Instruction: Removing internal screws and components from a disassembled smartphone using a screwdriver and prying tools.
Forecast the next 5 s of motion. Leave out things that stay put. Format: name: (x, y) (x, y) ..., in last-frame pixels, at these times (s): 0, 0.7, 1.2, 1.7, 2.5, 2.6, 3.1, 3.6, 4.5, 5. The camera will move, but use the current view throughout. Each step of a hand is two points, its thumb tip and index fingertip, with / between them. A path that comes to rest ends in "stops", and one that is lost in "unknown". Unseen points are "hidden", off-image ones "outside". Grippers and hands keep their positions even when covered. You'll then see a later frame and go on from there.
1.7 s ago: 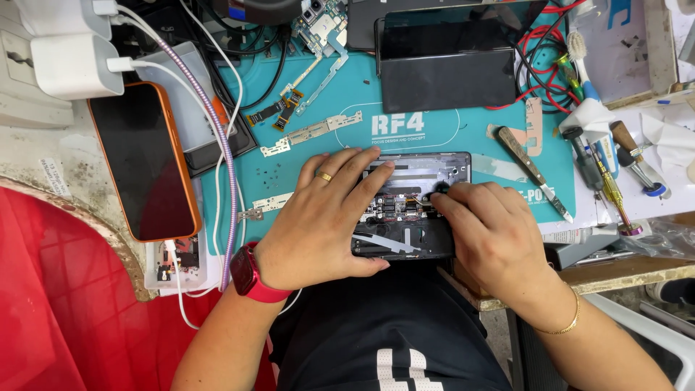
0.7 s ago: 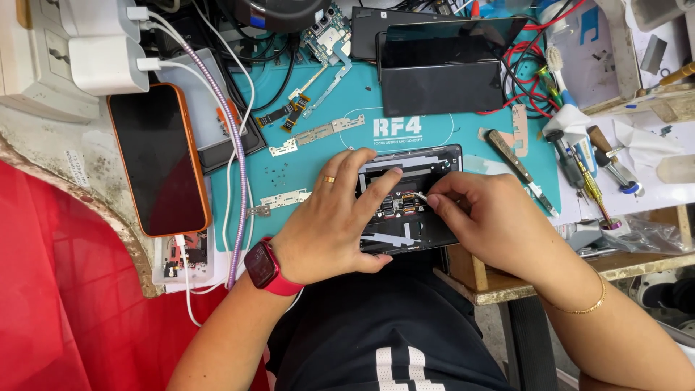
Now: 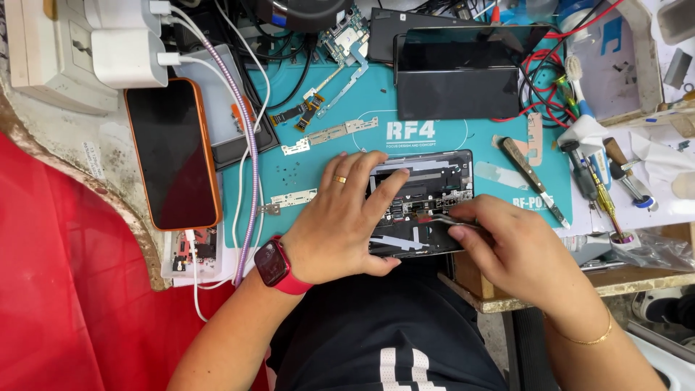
curved metal tweezers: (452, 220) (430, 215) (436, 228) (572, 168) (494, 206) (451, 218) (424, 210) (416, 204) (459, 197) (406, 221)
black and orange flex cable: (422, 214) (425, 207) (431, 218) (549, 150) (549, 142) stops
right hand: (454, 232)/(454, 217) (453, 218)/(427, 204) (460, 229)/(433, 216) (542, 163)/(542, 156) (504, 214)/(498, 201) (465, 228)/(456, 215) (439, 222)/(431, 213) (432, 210)/(424, 213) (436, 225)/(439, 193) (436, 220)/(404, 215)

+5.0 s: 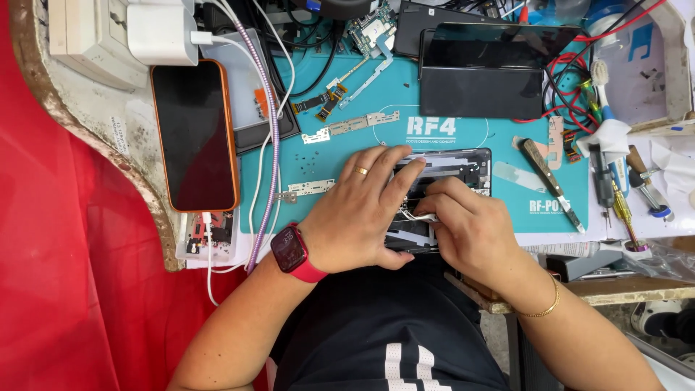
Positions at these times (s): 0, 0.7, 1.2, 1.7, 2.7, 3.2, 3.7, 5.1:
curved metal tweezers: (421, 217) (647, 169) (489, 224) (439, 205) (499, 247) (475, 308) (446, 214) (432, 213)
black and orange flex cable: (414, 209) (617, 166) hidden hidden hidden hidden hidden hidden
right hand: (451, 217)/(420, 210) (631, 170)/(623, 151) (472, 228)/(485, 222) (444, 210)/(442, 206) (497, 263)/(501, 250) (455, 316)/(435, 279) (461, 220)/(452, 204) (444, 219)/(442, 215)

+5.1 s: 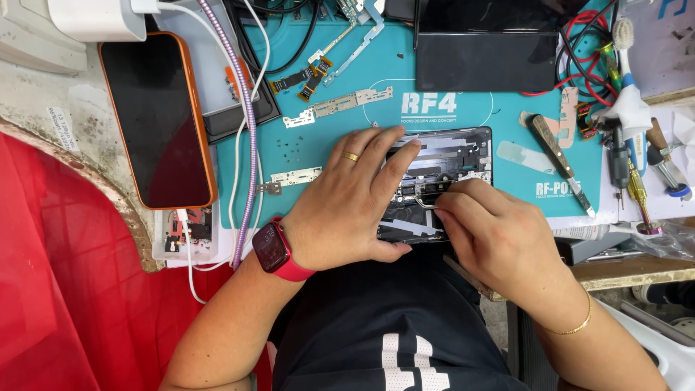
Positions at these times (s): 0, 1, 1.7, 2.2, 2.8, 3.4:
curved metal tweezers: (430, 203) (458, 214) (464, 211) stops
left hand: (408, 252)/(417, 144) (417, 229)/(419, 172) (395, 178)/(411, 195) (383, 191)/(411, 193) (388, 218)/(415, 196) (384, 189)/(407, 199)
right hand: (443, 209)/(441, 205) (499, 215)/(477, 213) (486, 213)/(477, 211) stops

